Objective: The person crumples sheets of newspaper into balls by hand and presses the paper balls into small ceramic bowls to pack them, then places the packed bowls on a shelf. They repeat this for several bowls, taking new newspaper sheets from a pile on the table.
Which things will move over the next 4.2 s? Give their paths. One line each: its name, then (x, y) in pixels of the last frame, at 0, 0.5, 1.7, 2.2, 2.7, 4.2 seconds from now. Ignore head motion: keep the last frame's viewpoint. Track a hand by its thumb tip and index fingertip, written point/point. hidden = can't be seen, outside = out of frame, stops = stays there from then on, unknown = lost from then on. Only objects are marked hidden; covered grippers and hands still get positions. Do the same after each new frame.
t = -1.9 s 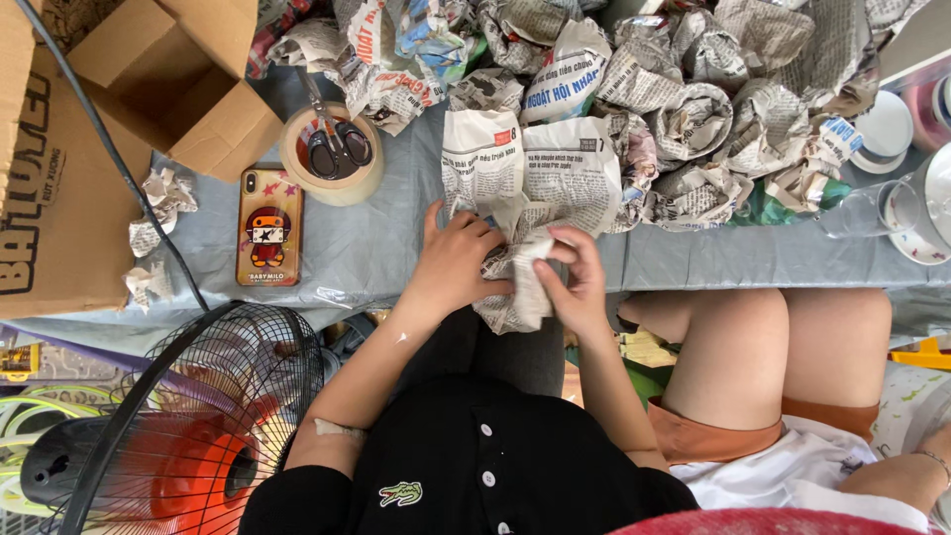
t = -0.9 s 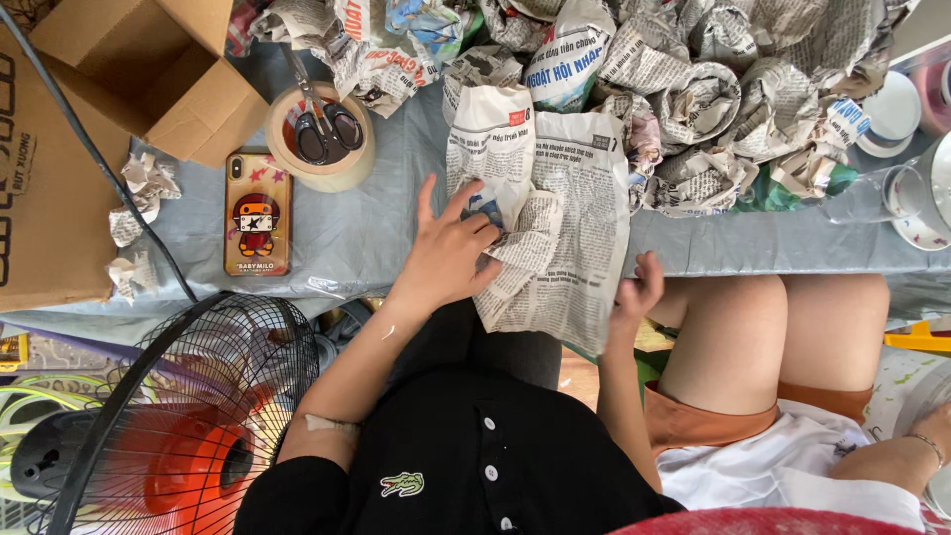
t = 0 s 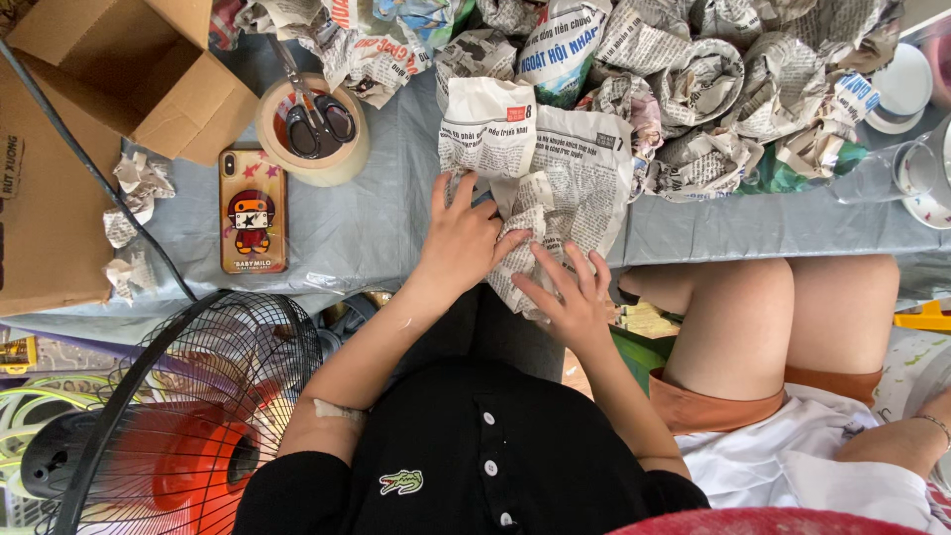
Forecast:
newspaper sheet wrapped around a small bowl: (532, 193) (523, 173) (527, 168) (529, 168) (522, 172) (494, 184)
left hand: (526, 234)/(491, 229) (503, 250)/(499, 183) (488, 252)/(497, 230) (486, 255)/(478, 220) (502, 261)/(487, 226) (493, 259)/(490, 237)
right hand: (535, 290)/(520, 276) (519, 240)/(512, 223) (542, 261)/(529, 251) (537, 247)/(510, 218) (523, 245)/(508, 226) (504, 231)/(487, 214)

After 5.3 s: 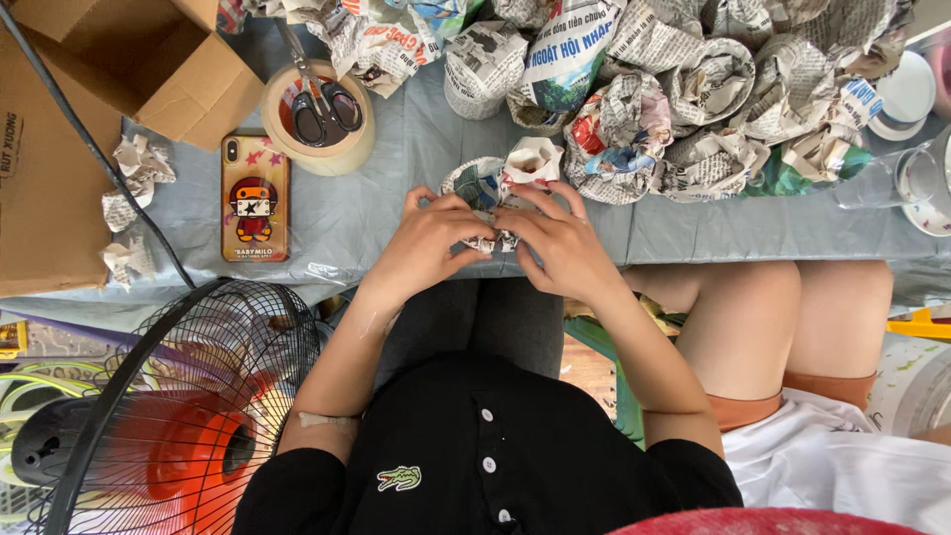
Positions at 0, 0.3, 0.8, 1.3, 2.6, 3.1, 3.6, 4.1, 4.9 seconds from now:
newspaper sheet wrapped around a small bowl: (498, 190) (499, 191) (494, 188) (493, 195) (500, 199) (503, 199) (493, 193) (485, 184) (479, 174)
left hand: (486, 260)/(490, 239) (488, 261)/(488, 240) (502, 253)/(502, 232) (489, 260)/(501, 225) (489, 257)/(502, 233) (494, 259)/(505, 232) (491, 259)/(492, 238) (500, 246)/(504, 194) (471, 246)/(479, 215)
right hand: (521, 243)/(501, 225) (521, 246)/(501, 220) (515, 249)/(512, 209) (542, 231)/(526, 211) (556, 234)/(600, 209) (528, 231)/(546, 221) (525, 253)/(505, 220) (507, 234)/(530, 202) (509, 225)/(497, 212)

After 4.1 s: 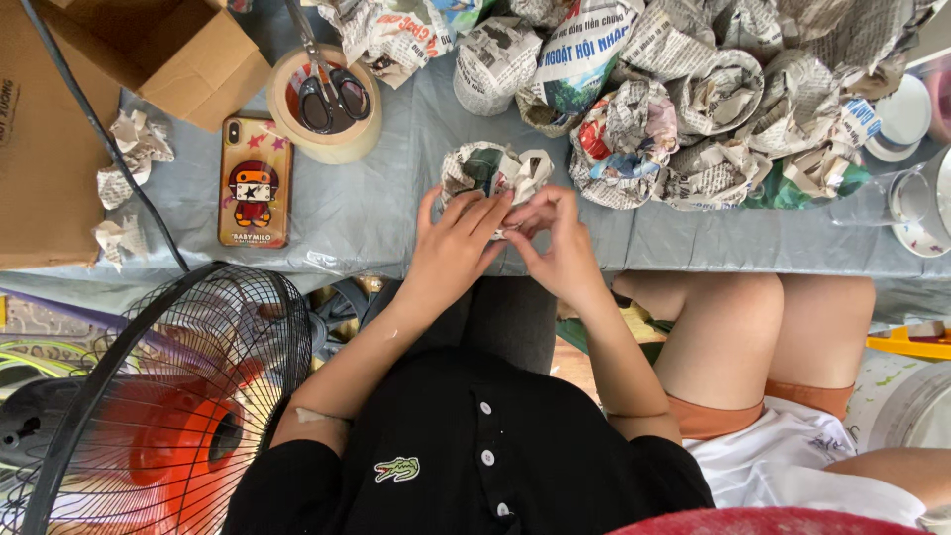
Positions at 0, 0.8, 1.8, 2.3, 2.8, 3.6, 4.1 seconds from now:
newspaper sheet wrapped around a small bowl: (490, 181) (484, 170) (498, 173) (492, 175) (510, 179) (691, 230) outside
left hand: (502, 244)/(509, 192) (472, 242)/(483, 211) (483, 231)/(478, 211) (499, 233)/(483, 194) (507, 243)/(473, 159) (445, 187)/(458, 136) (470, 197)/(473, 154)
right hand: (509, 232)/(533, 201) (512, 224)/(501, 209) (497, 210)/(502, 213) (518, 212)/(522, 201) (488, 239)/(503, 216) (648, 272)/(691, 270) (713, 43)/outside

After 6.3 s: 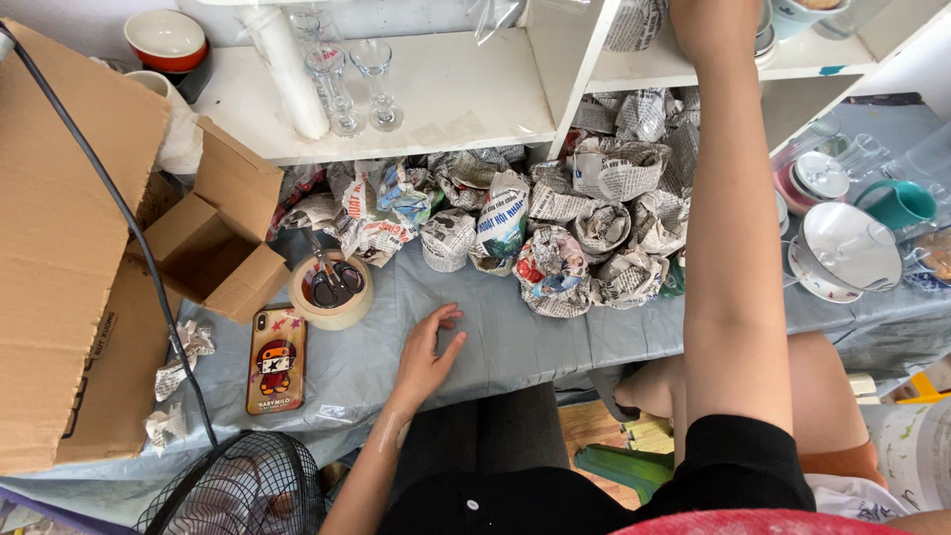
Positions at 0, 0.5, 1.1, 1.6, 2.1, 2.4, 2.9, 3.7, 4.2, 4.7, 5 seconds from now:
white scalloped bowl with blue rim: hidden (779, 21) (421, 314) (455, 291) (446, 275) (448, 272) (458, 271) (457, 286) (454, 313) (426, 293) (426, 293)
newspaper sheet with blue-green picture: hidden hidden hidden hidden hidden hidden hidden (696, 109) (701, 139) (443, 329) (454, 338)
crumpled newspaper sheet with red patch: hidden hidden hidden hidden hidden hidden hidden hidden (703, 128) (456, 347) (460, 342)
left hand: (464, 337)/(454, 306) (463, 339)/(455, 309) (403, 331)/(413, 294) (432, 324)/(421, 294) (430, 322)/(424, 296) (430, 322)/(425, 297) (429, 322)/(425, 297) (429, 320)/(425, 296) (431, 318)/(425, 290) (428, 345)/(421, 314) (453, 370)/(420, 310)

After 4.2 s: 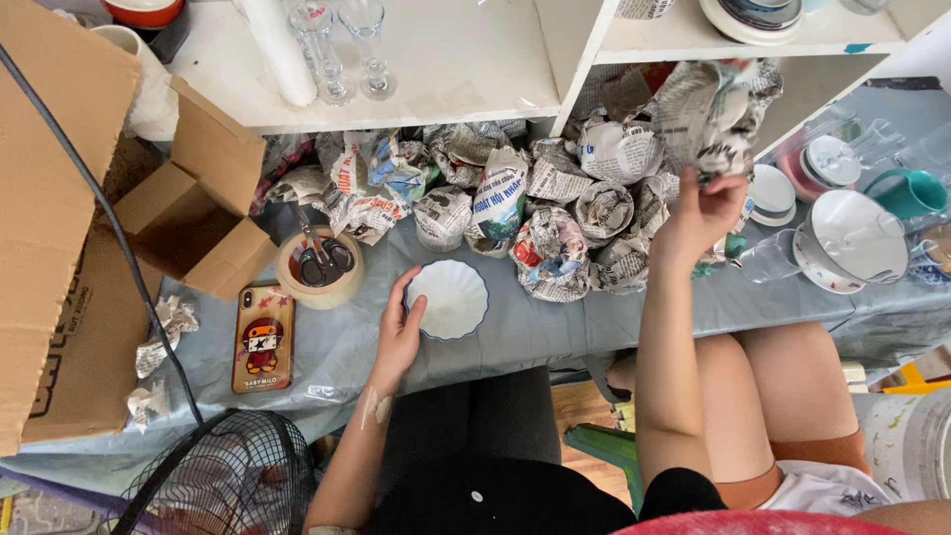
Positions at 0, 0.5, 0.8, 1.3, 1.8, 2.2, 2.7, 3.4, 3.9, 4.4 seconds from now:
white scalloped bowl with blue rim: (446, 299) (415, 278) stops
newspaper sheet with blue-green picture: (713, 119) (435, 311) (446, 321) (434, 317) (456, 305) (474, 310) (467, 284) (532, 279) (473, 308) (382, 306)
crumpled newspaper sheet with red patch: (716, 107) (448, 329) (451, 325) (439, 317) (442, 301) (421, 306) (318, 300) (299, 233) stops
left hand: (424, 299)/(418, 271) (419, 327)/(413, 295) (445, 354)/(412, 292) (396, 328)/(393, 308) (436, 329)/(428, 294) (424, 335)/(390, 302) (320, 327)/(280, 301) (329, 262)/(295, 229) (457, 315)/(438, 273) (360, 315)/(354, 298)
right hand: (687, 169)/(708, 188) (445, 384)/(447, 375) (459, 378)/(486, 326) (499, 324)/(507, 313) (504, 322)/(493, 314) (508, 321)/(495, 308) (519, 314)/(509, 301) (511, 325)/(511, 318) (503, 347)/(493, 340) (488, 331)/(485, 310)

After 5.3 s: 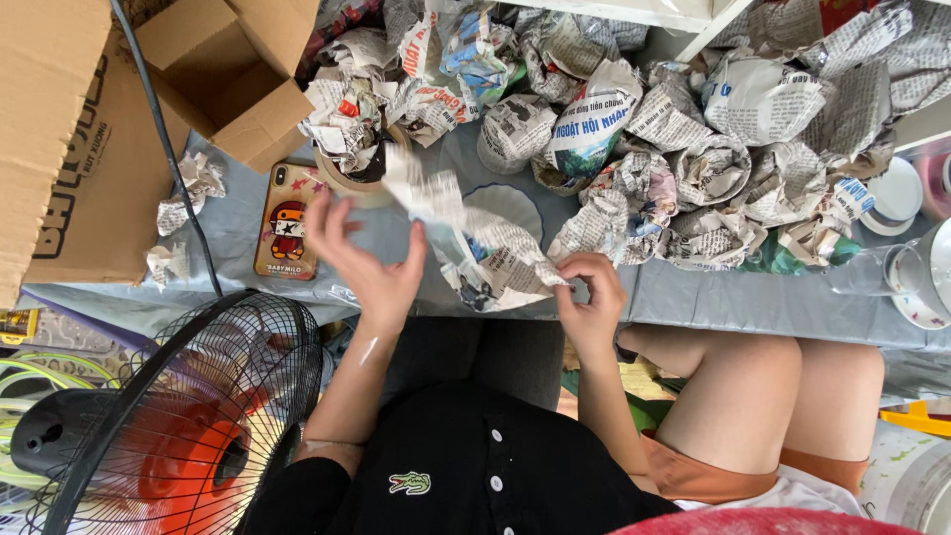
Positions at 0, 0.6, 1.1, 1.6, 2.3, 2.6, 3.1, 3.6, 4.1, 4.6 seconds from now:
white scalloped bowl with blue rim: (501, 218) (501, 218) (513, 239) (560, 248) (556, 257) (555, 257) (553, 265) stops
newspaper sheet with blue-green picture: (490, 250) (494, 269) (438, 217) (484, 243) (505, 222) stops
crumpled newspaper sheet with red patch: (346, 122) (346, 122) (346, 122) (346, 122) (346, 122) (355, 115) (438, 210) (500, 248) (524, 235) (563, 241)
left hand: (409, 237)/(365, 213) (482, 244)/(477, 235) (389, 208)/(374, 187) (459, 236)/(449, 193) (448, 207)/(425, 163) (374, 147)/(334, 95) (415, 218)/(386, 193) (448, 243)/(450, 210) (429, 244)/(421, 225) (405, 237)/(395, 230)
right hand: (557, 278)/(565, 269) (561, 261)/(565, 257) (516, 277)/(511, 266) (563, 296)/(559, 284) (562, 291)/(574, 268) (563, 290)/(573, 268) (573, 299)/(586, 271) (553, 273)/(572, 241) (635, 253)/(634, 248) (724, 279)/(738, 266)

